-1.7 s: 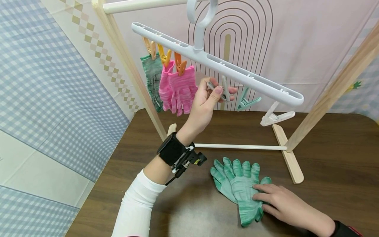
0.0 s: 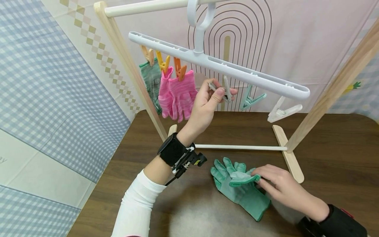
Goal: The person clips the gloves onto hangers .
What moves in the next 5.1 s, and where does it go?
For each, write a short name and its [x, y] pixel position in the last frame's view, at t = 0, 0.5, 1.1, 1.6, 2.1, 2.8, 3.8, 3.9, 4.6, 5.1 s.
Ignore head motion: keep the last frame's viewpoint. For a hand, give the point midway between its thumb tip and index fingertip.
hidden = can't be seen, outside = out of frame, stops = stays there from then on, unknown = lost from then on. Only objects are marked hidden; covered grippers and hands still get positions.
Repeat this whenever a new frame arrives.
white clip hanger: [210, 63] [209, 62] [216, 59] [216, 58] [215, 56] [215, 55] [213, 55] [214, 55] [214, 54] [212, 59]
left hand: [223, 89] [223, 86] [225, 75] [223, 73] [227, 71] [233, 71] [232, 70] [233, 70] [236, 68] [233, 75]

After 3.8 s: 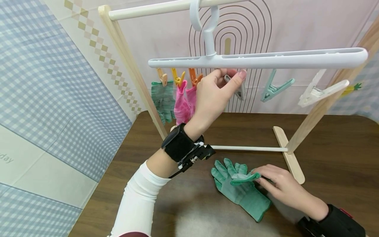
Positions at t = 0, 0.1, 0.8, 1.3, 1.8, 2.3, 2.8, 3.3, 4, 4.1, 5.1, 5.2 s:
white clip hanger: [223, 62] [224, 62] [223, 61] [222, 66] [220, 67] [216, 67] [214, 67] [212, 72] [213, 77] stops
green striped glove: [244, 177] [244, 177] [244, 177] [242, 180] [243, 178] [245, 174] [245, 170] [244, 169] [243, 168] [244, 167] [242, 166] [242, 164]
left hand: [242, 76] [242, 76] [245, 75] [243, 81] [242, 83] [239, 85] [236, 86] [235, 90] [236, 93] stops
right hand: [253, 177] [254, 177] [254, 177] [252, 181] [251, 179] [255, 176] [258, 173] [255, 169] [251, 161] [252, 160] [251, 154] [251, 154]

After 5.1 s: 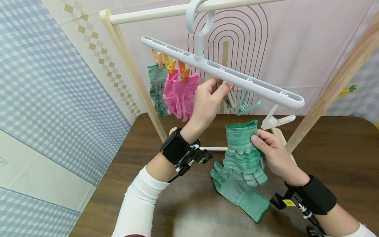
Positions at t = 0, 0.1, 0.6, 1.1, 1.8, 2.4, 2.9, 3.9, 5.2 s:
green striped glove: [243, 151] [243, 150] [238, 144] [237, 144] [234, 141] [232, 138] [231, 135] [228, 132] [226, 129]
right hand: [251, 139] [251, 139] [245, 128] [243, 127] [243, 127] [240, 124] [239, 120] [244, 128] [254, 139]

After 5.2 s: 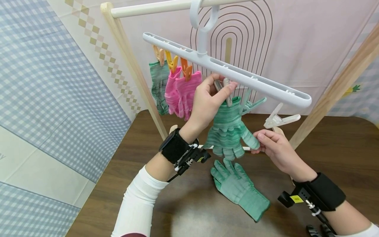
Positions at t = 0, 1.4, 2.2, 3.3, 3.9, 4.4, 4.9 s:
white clip hanger: [212, 64] [216, 63] [217, 63] [218, 63] [225, 60] stops
green striped glove: [228, 127] [225, 123] [226, 124] [226, 121] [233, 116] stops
left hand: [233, 84] [231, 92] [229, 92] [227, 93] [227, 98] [224, 106] [221, 114]
right hand: [257, 138] [259, 145] [261, 144] [264, 148] [268, 153] [273, 155] [275, 156]

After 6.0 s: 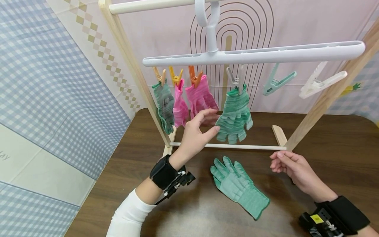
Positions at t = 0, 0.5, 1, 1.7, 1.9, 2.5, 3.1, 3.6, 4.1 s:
left hand: [219, 119] [219, 116] [233, 110] [254, 104] [257, 101] [266, 90] [273, 82] [278, 76] [282, 70]

